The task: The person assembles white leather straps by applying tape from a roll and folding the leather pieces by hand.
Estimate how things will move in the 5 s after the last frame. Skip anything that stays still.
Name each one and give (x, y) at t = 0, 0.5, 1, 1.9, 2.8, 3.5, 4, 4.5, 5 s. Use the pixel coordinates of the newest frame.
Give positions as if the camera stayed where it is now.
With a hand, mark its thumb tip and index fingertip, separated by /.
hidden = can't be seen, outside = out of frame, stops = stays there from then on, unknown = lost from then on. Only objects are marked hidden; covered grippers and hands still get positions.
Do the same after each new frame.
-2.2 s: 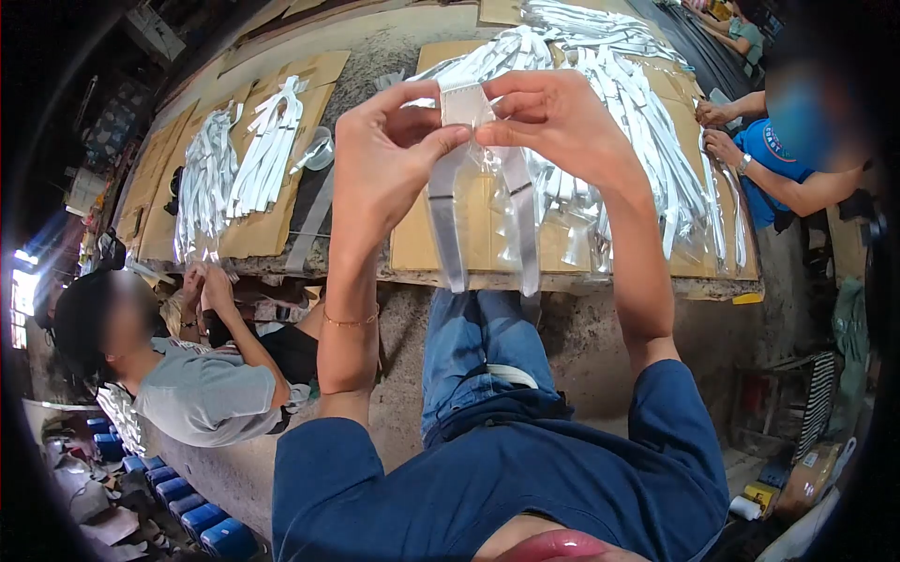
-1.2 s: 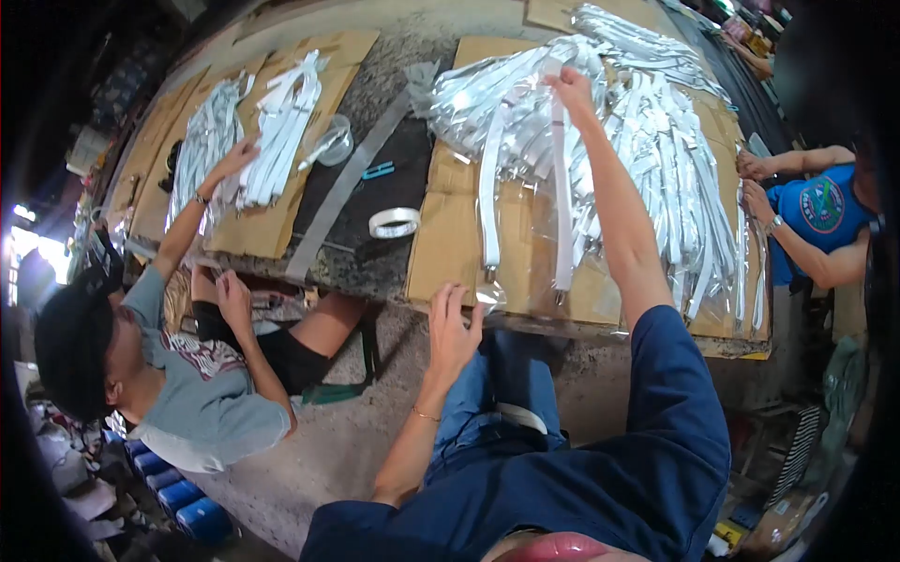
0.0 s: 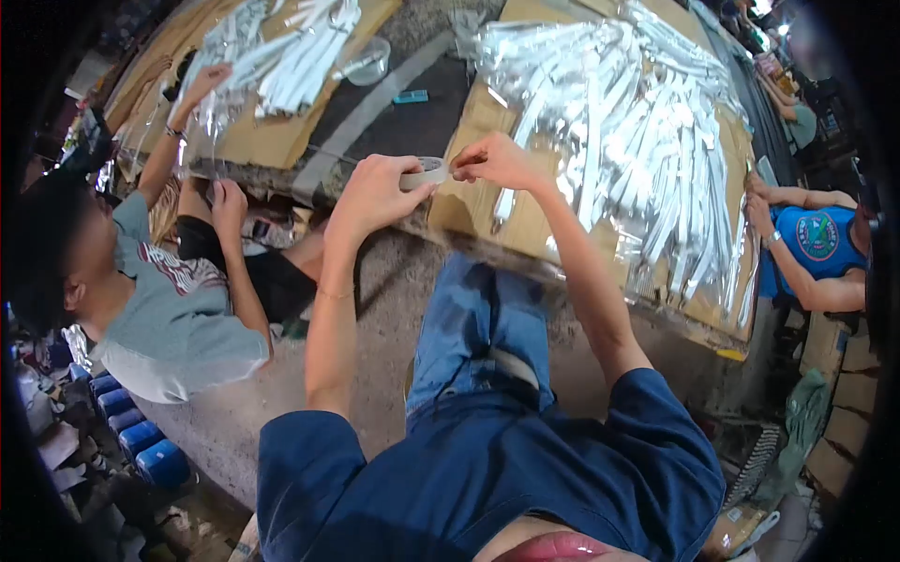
roll of clear tape: (420, 173) (448, 353) (471, 334) (483, 298) hidden hidden (454, 286) (441, 250) (425, 209)
left hand: (430, 189)/(416, 178) (461, 371)/(449, 363) (480, 346)/(471, 334) (497, 302)/(478, 292) (496, 293)/(492, 286) (496, 294)/(492, 290) (489, 292)/(483, 290) (487, 298)/(480, 289) (468, 203)/(439, 186)
right hand: (461, 178)/(455, 172) (478, 350)/(476, 345) (498, 327)/(495, 324) (514, 300)/(512, 297) (514, 294)/(517, 293) (515, 295)/(517, 295) (516, 297)/(520, 297) (502, 303)/(525, 271) (480, 206)/(503, 176)

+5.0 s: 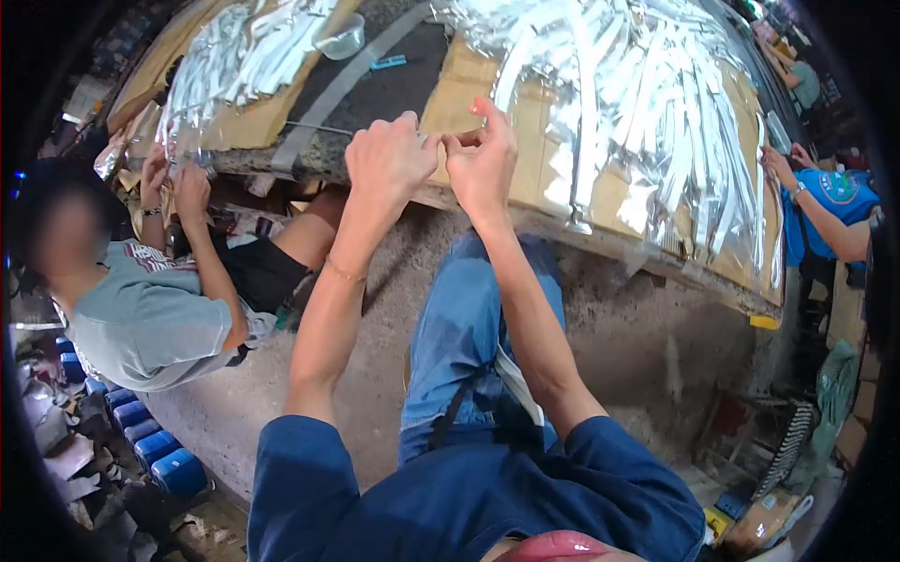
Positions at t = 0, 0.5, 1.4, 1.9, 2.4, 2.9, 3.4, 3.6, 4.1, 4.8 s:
white Y-shaped strap in clear plastic: (548, 84) (548, 84) (548, 84) (551, 77) (628, 17) (709, 84) (677, 127) (655, 139) (620, 154) (625, 157)
roll of clear tape: (401, 162) (378, 117) (398, 111) stops
left hand: (440, 139)/(408, 128) (425, 122)/(416, 114) (514, 64)/(489, 56) (585, 11)/(566, 7) outside unknown
right hand: (454, 142)/(477, 105) (446, 125)/(468, 90) (645, 169)/(666, 161) (626, 172)/(647, 160) (685, 145)/(699, 139) unknown

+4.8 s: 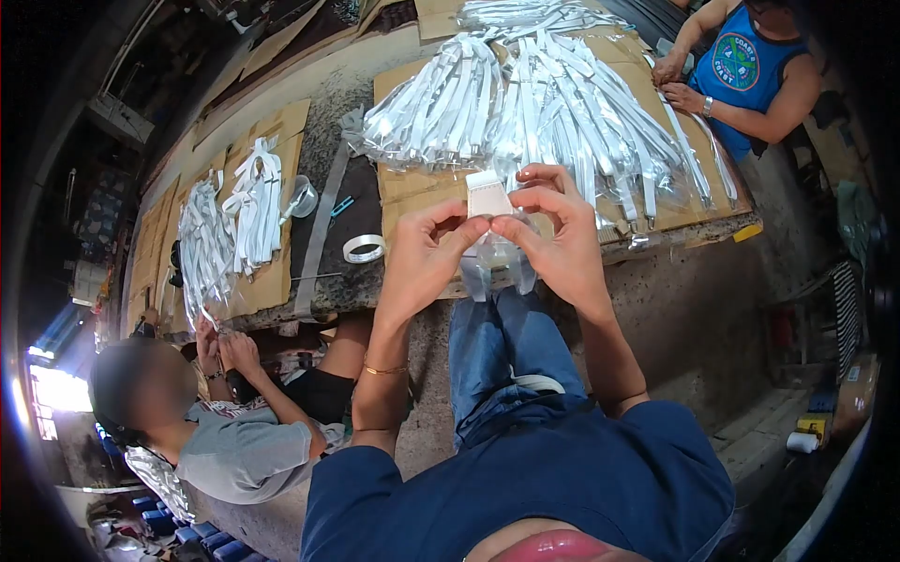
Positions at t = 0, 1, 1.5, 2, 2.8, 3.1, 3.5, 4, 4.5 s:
left hand: (483, 221)/(485, 220) (503, 231)/(507, 217) (497, 234)/(489, 213) (499, 225)/(494, 212) (474, 204)/(478, 193) (468, 203)/(469, 192) (468, 203)/(468, 192) (466, 205)/(460, 197) (478, 217)/(470, 205)
right hand: (496, 226)/(506, 204) (521, 217)/(524, 200) (517, 215)/(520, 198) (501, 209)/(510, 187) (495, 210)/(491, 186) (483, 215)/(478, 192) (480, 207)/(486, 183) (488, 200)/(507, 168) (483, 212)/(492, 200)

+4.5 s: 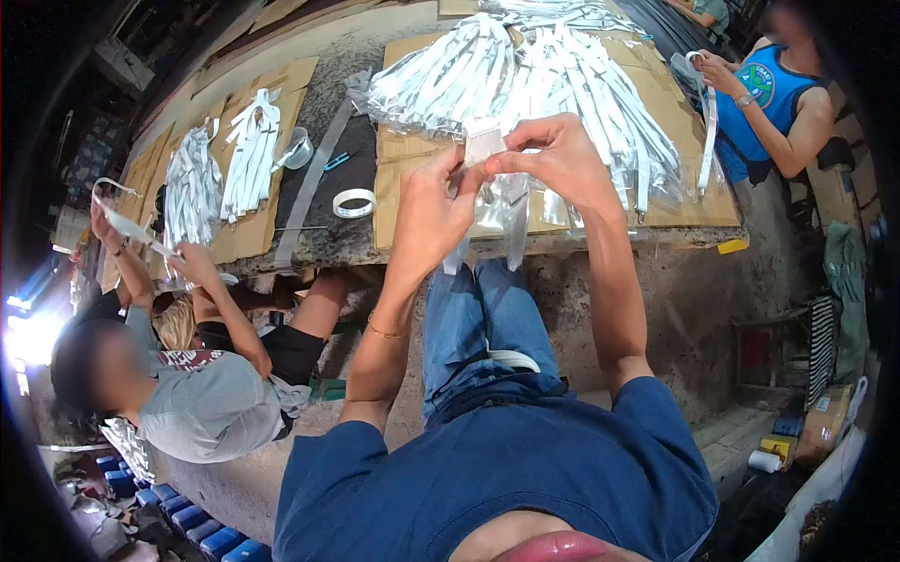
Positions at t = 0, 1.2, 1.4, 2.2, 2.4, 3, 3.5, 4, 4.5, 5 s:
white Y-shaped strap in clear plastic: (489, 185) (485, 188) (487, 187) (493, 181) (493, 182) (493, 177) (491, 176) (498, 174) (504, 176) (507, 175)
left hand: (485, 167)/(478, 157) (471, 159)/(444, 138) (470, 162)/(438, 161) (471, 169)/(473, 153) (482, 157)/(469, 146) (467, 146)/(467, 137) (468, 142)/(465, 132) (472, 135)/(466, 124) (477, 132)/(460, 124) (488, 142)/(480, 129)
right hand: (491, 163)/(500, 155) (479, 161)/(489, 153) (480, 161)/(492, 152) (481, 152)/(490, 144) (481, 148)/(498, 146) (481, 143)/(500, 142) (479, 140)/(497, 137) (484, 139)/(502, 133) (490, 137)/(507, 131) (498, 144)/(511, 135)

